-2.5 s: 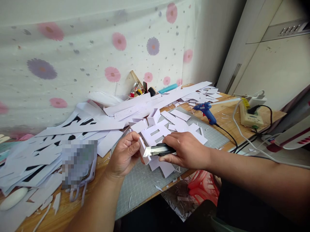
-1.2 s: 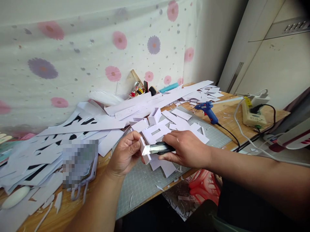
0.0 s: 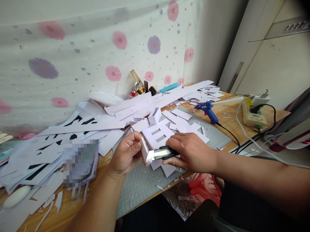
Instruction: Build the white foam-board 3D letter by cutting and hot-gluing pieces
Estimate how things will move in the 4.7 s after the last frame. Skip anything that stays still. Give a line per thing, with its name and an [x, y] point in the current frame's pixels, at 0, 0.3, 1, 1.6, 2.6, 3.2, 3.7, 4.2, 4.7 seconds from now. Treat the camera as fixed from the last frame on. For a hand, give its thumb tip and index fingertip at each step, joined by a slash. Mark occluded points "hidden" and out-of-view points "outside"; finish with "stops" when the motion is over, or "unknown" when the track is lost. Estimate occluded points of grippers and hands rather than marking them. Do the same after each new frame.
black utility knife: [165, 153] [171, 155] [167, 145] [165, 147] [175, 134] [217, 160] [219, 143] [224, 146] [208, 151]
small white foam-board rectangle: [145, 150] [145, 145] [152, 156] [152, 159] [158, 164] [189, 163] [185, 158] [206, 176] [189, 178]
left hand: [142, 143]/[142, 145] [142, 138]/[140, 138] [149, 146]/[144, 144] [149, 149]/[145, 148] [159, 155]/[155, 153] [177, 163]/[176, 149] [191, 162]/[184, 164] [216, 186]/[197, 186] [189, 163]/[188, 173]
right hand: [162, 164]/[170, 153] [169, 167]/[169, 154] [167, 144]/[165, 144] [165, 144]/[163, 144] [162, 151]/[167, 148] [199, 168]/[197, 164] [201, 151]/[200, 150] [221, 154]/[198, 147] [205, 163]/[196, 157]

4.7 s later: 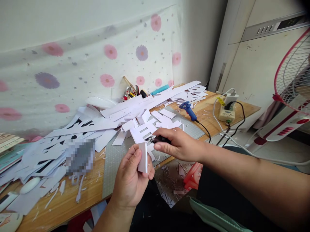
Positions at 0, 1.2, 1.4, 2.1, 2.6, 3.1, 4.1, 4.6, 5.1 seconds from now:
black utility knife: [160, 140] [157, 145] [162, 137] [150, 147] [146, 158] [146, 152] [146, 158] [147, 154] [148, 154]
small white foam-board rectangle: [143, 157] [151, 166] [148, 164] [144, 164] [139, 160] [140, 162] [141, 162] [142, 155] [142, 158]
left hand: [142, 148]/[145, 155] [148, 161]/[151, 172] [146, 156]/[148, 166] [145, 151]/[144, 161] [140, 150]/[139, 161] [141, 149]/[140, 161] [141, 149]/[141, 161] [140, 148]/[145, 160] [141, 149]/[142, 167]
right hand: [154, 147]/[154, 144] [158, 140]/[154, 140] [152, 144]/[154, 137] [147, 150]/[159, 154] [144, 162]/[152, 164] [143, 154]/[154, 159] [143, 162]/[149, 162] [146, 157]/[152, 158] [147, 155]/[155, 158]

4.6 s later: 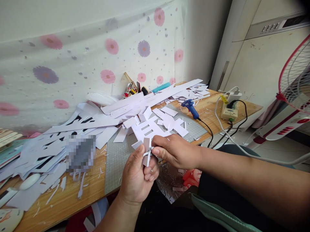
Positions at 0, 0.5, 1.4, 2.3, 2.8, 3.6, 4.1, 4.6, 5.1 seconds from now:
black utility knife: [152, 151] [153, 150] [152, 153] hidden hidden hidden [168, 135] [168, 138] [160, 176]
small white foam-board rectangle: [147, 151] [147, 154] [147, 154] [146, 154] [143, 152] [142, 151] [126, 149] [132, 154] [133, 153]
left hand: [145, 144]/[149, 156] [146, 145]/[147, 163] [146, 145]/[146, 162] [147, 147]/[147, 157] [141, 144]/[145, 157] [143, 143]/[143, 155] [127, 151]/[124, 158] [129, 154]/[126, 160] [132, 150]/[130, 149]
right hand: [152, 153]/[157, 154] [153, 152]/[160, 155] [151, 156]/[159, 160] [150, 166]/[156, 166] [150, 157]/[156, 161] [148, 167]/[148, 166] [163, 138]/[172, 144] [166, 142]/[174, 146] [167, 182]/[166, 176]

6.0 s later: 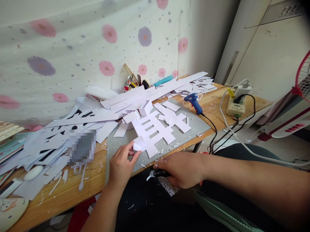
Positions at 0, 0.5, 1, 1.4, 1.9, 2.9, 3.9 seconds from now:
black utility knife: [161, 173] [136, 149] [107, 144] stops
small white foam-board rectangle: [137, 148] [135, 148] [133, 148] [135, 148] [133, 149] [136, 159] [125, 155]
blue hot glue gun: [193, 101] [193, 101] [193, 101] [193, 101] [191, 99] [162, 136] [162, 139]
left hand: [138, 150]/[134, 143] [133, 152]/[135, 146] [133, 151]/[134, 145] [134, 151]/[133, 144] [130, 152]/[128, 145] [127, 156]/[124, 153] [117, 154]/[113, 151]
right hand: [171, 179]/[158, 174] [114, 144]/[111, 138] [104, 128]/[111, 127] [167, 112]/[168, 113] [193, 104]/[196, 105] [166, 154]/[168, 152] [169, 156]/[172, 151]

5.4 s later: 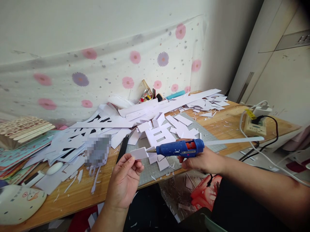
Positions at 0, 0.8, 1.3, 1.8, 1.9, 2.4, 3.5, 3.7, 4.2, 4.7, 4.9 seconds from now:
small white foam-board rectangle: [139, 154] [141, 156] [147, 157] [148, 158] [148, 158] [149, 157] [149, 158] [149, 158] [149, 158] [157, 163] [157, 163]
blue hot glue gun: [182, 148] [186, 138] [189, 136] [189, 137] [189, 137] [187, 138] [184, 139] [186, 138] [183, 138] [163, 147] [163, 149]
white foam-board 3D letter: [159, 137] [159, 137] [159, 137] [159, 137] [159, 137] [159, 137] [159, 137] [159, 137] [157, 144] [150, 147] [149, 148]
left hand: [136, 158]/[132, 156] [135, 160]/[133, 157] [142, 159]/[145, 158] [147, 157]/[149, 158] [147, 156]/[150, 157] [149, 156]/[152, 157] [148, 158]/[152, 156] [148, 160]/[151, 154] [151, 161]/[150, 151] [160, 167]/[158, 153] [160, 165]/[158, 154]
right hand: [185, 167]/[182, 161] [187, 153]/[187, 151] [189, 152]/[190, 150] [189, 151]/[189, 150] [190, 152]/[190, 150] [188, 153]/[189, 151] [186, 154]/[187, 152] [186, 154]/[188, 152] [175, 151]/[176, 146] [160, 161]/[165, 155] [161, 162]/[163, 157]

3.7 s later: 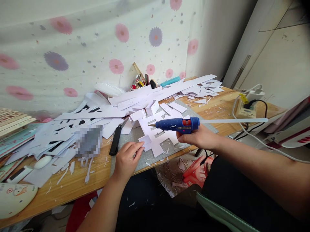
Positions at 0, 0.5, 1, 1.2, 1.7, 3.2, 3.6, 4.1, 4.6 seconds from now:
small white foam-board rectangle: [142, 147] [142, 146] [151, 151] [151, 151] [151, 151] [153, 148] [153, 149] hidden hidden
blue hot glue gun: [179, 124] [178, 124] [159, 134] [158, 136] [160, 136] [173, 120] [177, 118] [194, 97] [202, 102]
white foam-board 3D letter: [155, 133] [154, 131] [149, 133] [148, 133] [148, 134] [155, 129] [160, 128] [153, 128] [152, 127]
left hand: [141, 148]/[144, 143] [145, 149]/[143, 139] [154, 154]/[152, 141] [154, 153]/[151, 142] [155, 151]/[152, 142] [151, 150]/[148, 140] [155, 149]/[151, 142] [137, 144]/[136, 137] [137, 145]/[134, 139]
right hand: [180, 140]/[181, 139] [169, 138]/[169, 134] [153, 149]/[159, 143] [154, 150]/[157, 144] [154, 149]/[157, 145] [164, 129]/[167, 129] [168, 127]/[171, 127] [187, 106]/[189, 109] [199, 106]/[200, 106]

